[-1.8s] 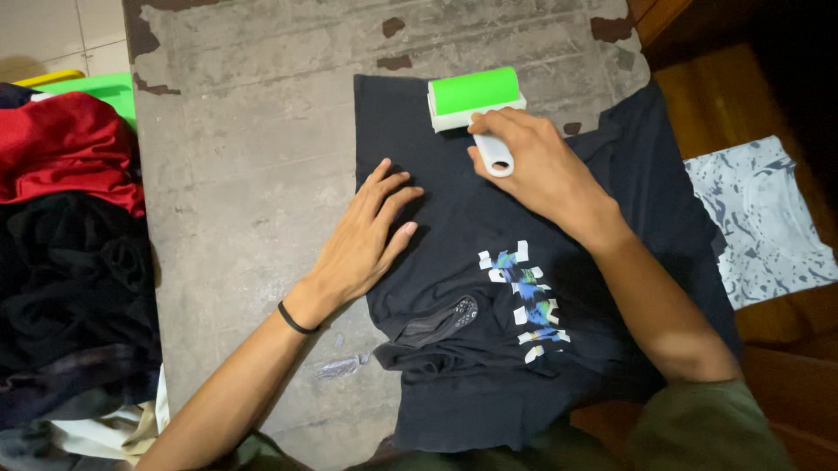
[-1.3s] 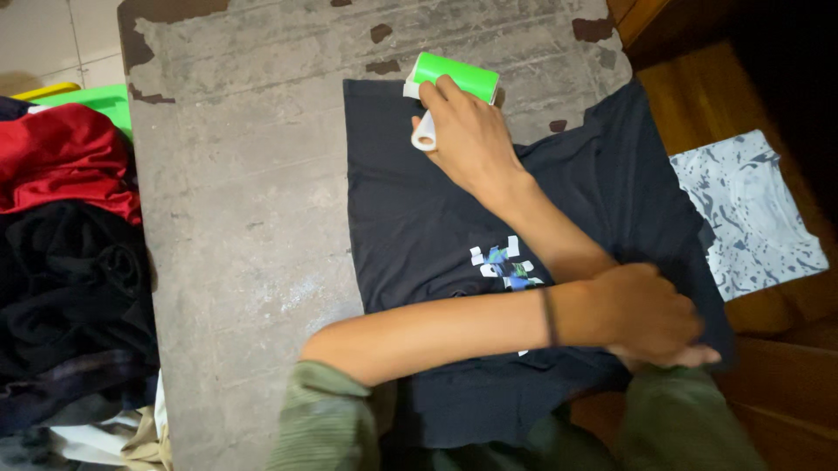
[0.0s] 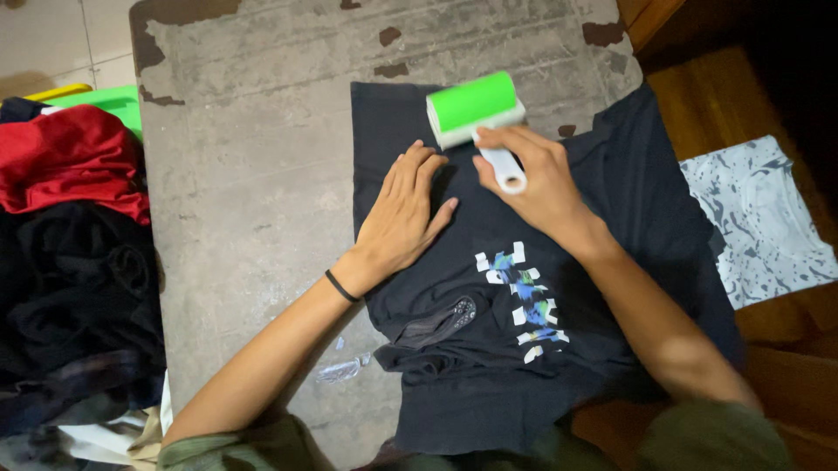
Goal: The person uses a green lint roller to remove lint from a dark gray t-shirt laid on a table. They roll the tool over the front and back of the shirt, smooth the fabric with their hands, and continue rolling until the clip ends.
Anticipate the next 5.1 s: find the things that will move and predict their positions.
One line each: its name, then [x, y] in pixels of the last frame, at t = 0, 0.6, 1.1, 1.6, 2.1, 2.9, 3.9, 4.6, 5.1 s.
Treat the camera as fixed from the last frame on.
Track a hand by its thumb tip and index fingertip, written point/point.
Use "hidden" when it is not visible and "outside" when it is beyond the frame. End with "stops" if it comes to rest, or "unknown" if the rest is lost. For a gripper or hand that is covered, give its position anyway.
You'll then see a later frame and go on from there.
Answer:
green lint roller with white handle: [478, 118] [477, 147] [488, 146] [504, 50] [505, 30] stops
dark gray printed t-shirt: [537, 272] [525, 265] [509, 263] [498, 249] [498, 249] [518, 271] [478, 233] [462, 211] [467, 169]
left hand: [454, 204]/[440, 158] [415, 207]/[410, 190] [413, 190]/[415, 139] [482, 113]/[482, 32] [485, 102]/[479, 27] [441, 236]/[435, 195] [329, 141]/[335, 93] [336, 184]/[362, 132] [340, 204]/[377, 165]
right hand: [477, 160]/[480, 137] [497, 178]/[497, 161] [540, 160]/[546, 128] [545, 69]/[539, 35] [538, 52]/[537, 7] [558, 202]/[550, 180] [536, 170]/[551, 137] [573, 179]/[561, 149] [574, 193]/[551, 158]

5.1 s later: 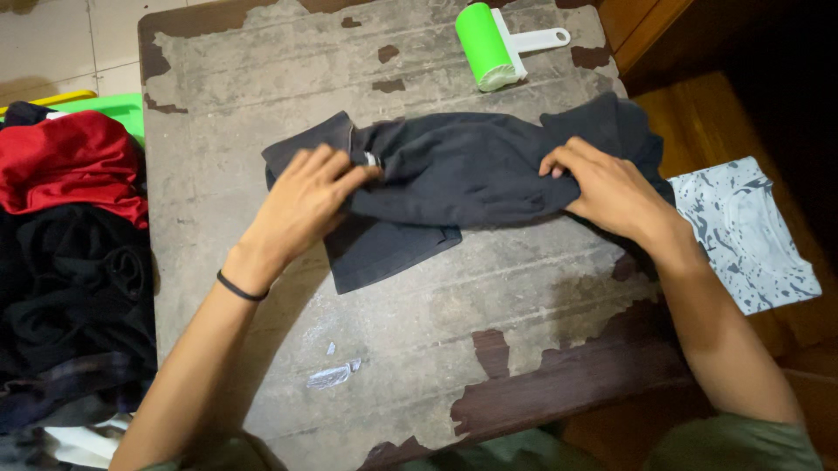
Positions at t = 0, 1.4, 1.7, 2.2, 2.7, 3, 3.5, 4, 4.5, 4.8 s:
dark gray printed t-shirt: [465, 177] [469, 223] [473, 222] [478, 239] [479, 237] [478, 239] [477, 269] [473, 277] stops
left hand: [337, 208]/[375, 170] [329, 210]/[328, 185] [348, 140]/[327, 120] [395, 177]/[398, 194] [407, 202]/[399, 179] [382, 217]/[387, 164] [373, 307]/[394, 269] [421, 267]/[435, 224] [404, 227]/[399, 200] [382, 238]/[375, 201]
right hand: [570, 204]/[548, 169] [591, 195]/[605, 182] [531, 154]/[537, 124] [491, 202]/[493, 183] [492, 194]/[495, 172] [492, 190]/[491, 156] [508, 240]/[508, 219] [506, 233]/[474, 204] [499, 239]/[497, 211] [506, 236]/[505, 201]

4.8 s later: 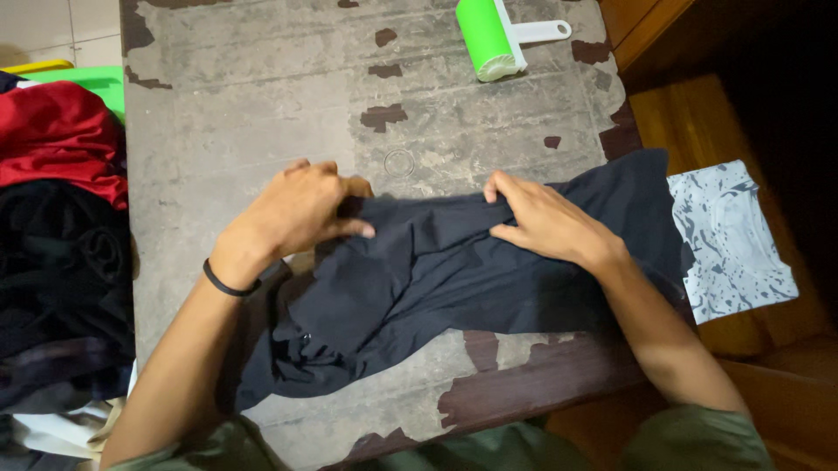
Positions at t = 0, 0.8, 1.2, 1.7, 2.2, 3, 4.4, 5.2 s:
dark gray printed t-shirt: [458, 272] [447, 256] [447, 255] [442, 254] [444, 251] [425, 255] stops
left hand: [371, 231]/[365, 193] [316, 144]/[311, 117] [402, 206]/[388, 156] [375, 220]/[380, 172] [376, 221]/[381, 173] [329, 197]/[334, 149] [411, 190]/[418, 182] [406, 190]/[417, 170]
right hand: [497, 233]/[497, 197] [518, 198]/[530, 180] [505, 189]/[526, 169] [512, 208]/[544, 188] [540, 160]/[548, 143] [491, 216]/[496, 199] [521, 188]/[536, 169] [537, 169]/[548, 155]

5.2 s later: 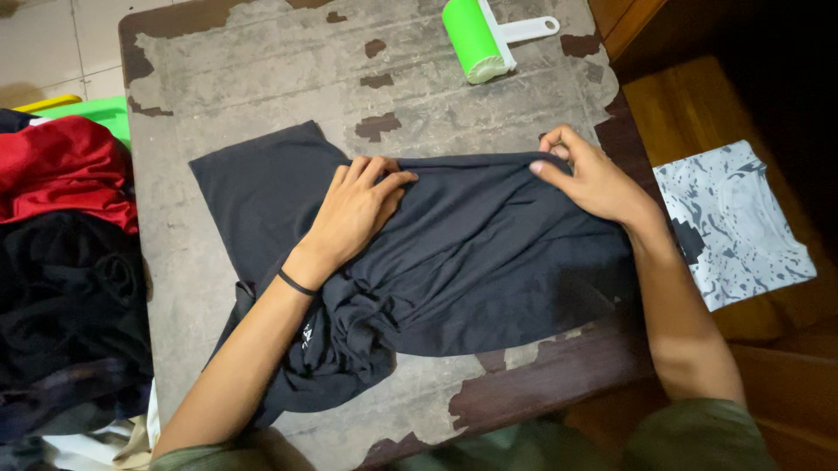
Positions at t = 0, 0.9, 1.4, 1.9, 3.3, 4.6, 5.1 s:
dark gray printed t-shirt: [426, 258] [425, 254] [422, 248] [420, 247] [420, 243] [419, 239] [416, 234]
left hand: [403, 197]/[413, 177] [395, 189]/[403, 159] [462, 291]/[477, 248] [433, 332]/[443, 332] [288, 172]/[271, 131] [306, 202]/[292, 155] [318, 193]/[305, 147]
right hand: [533, 167]/[543, 152] [568, 237]/[558, 201] [553, 220]/[563, 170] [561, 191]/[571, 171] [629, 125]/[649, 118] [629, 96]/[641, 74] [547, 136]/[577, 89]

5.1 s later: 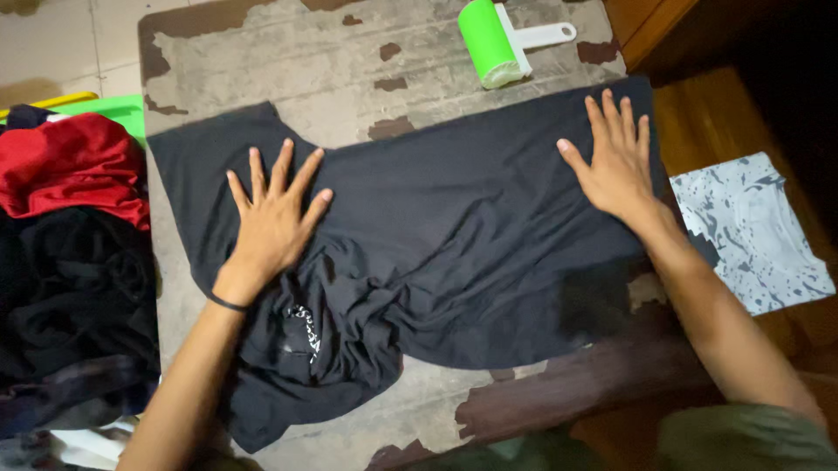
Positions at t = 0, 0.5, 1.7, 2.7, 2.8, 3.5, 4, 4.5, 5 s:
green lint roller with white handle: [504, 42] [504, 42] [498, 82] [439, 98] stops
dark gray printed t-shirt: [426, 242] [432, 230] [421, 234] [424, 210] [423, 199] [404, 154] [414, 149] [415, 145] [421, 149]
left hand: [329, 198]/[317, 151] [321, 150]/[313, 103] [424, 165]/[428, 125] [321, 89]/[303, 41] [322, 71]/[309, 24] [336, 189]/[330, 136] [294, 162]/[279, 122] [274, 151]/[270, 112] [363, 263]/[365, 229]
right hand: [562, 146]/[594, 99] [575, 114]/[588, 73] [549, 93]/[532, 66] [549, 57]/[578, 3] [549, 41]/outside [565, 155]/[588, 105] [564, 177]/[590, 138] [559, 220]/[568, 181] [607, 247]/[616, 227]

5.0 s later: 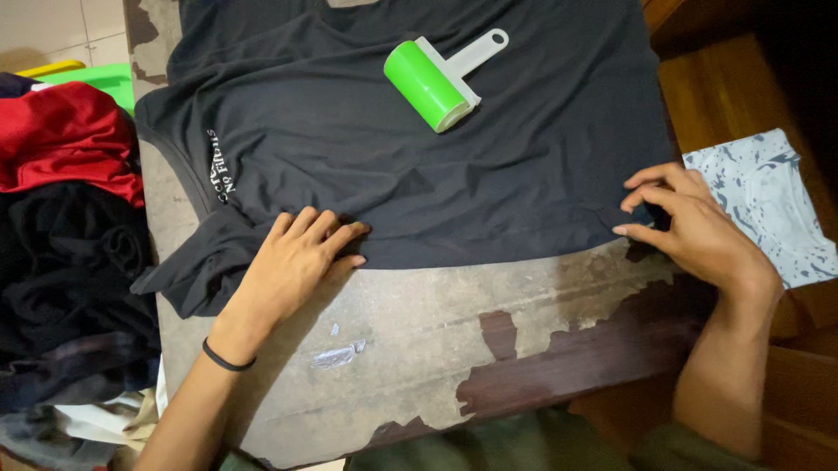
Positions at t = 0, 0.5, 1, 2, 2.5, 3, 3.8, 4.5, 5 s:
dark gray printed t-shirt: [419, 137] [416, 137] [420, 157] [396, 146] [376, 165] [384, 171] [402, 187] [405, 203] [414, 199]
left hand: [362, 263]/[363, 227] [346, 274]/[347, 256] [370, 313]/[381, 290] [232, 336]/[227, 302] [176, 287]/[166, 274] [124, 271]/[100, 256] [307, 358]/[279, 282] [321, 185]/[306, 136] [314, 186]/[302, 137]
right hand: [620, 236]/[629, 214] [669, 245]/[670, 228] [602, 206]/[628, 167] [319, 339]/[280, 298] [326, 412]/[302, 408] [370, 295]/[336, 240] [453, 259]/[455, 200] [613, 138]/[638, 90] [589, 165]/[616, 108]

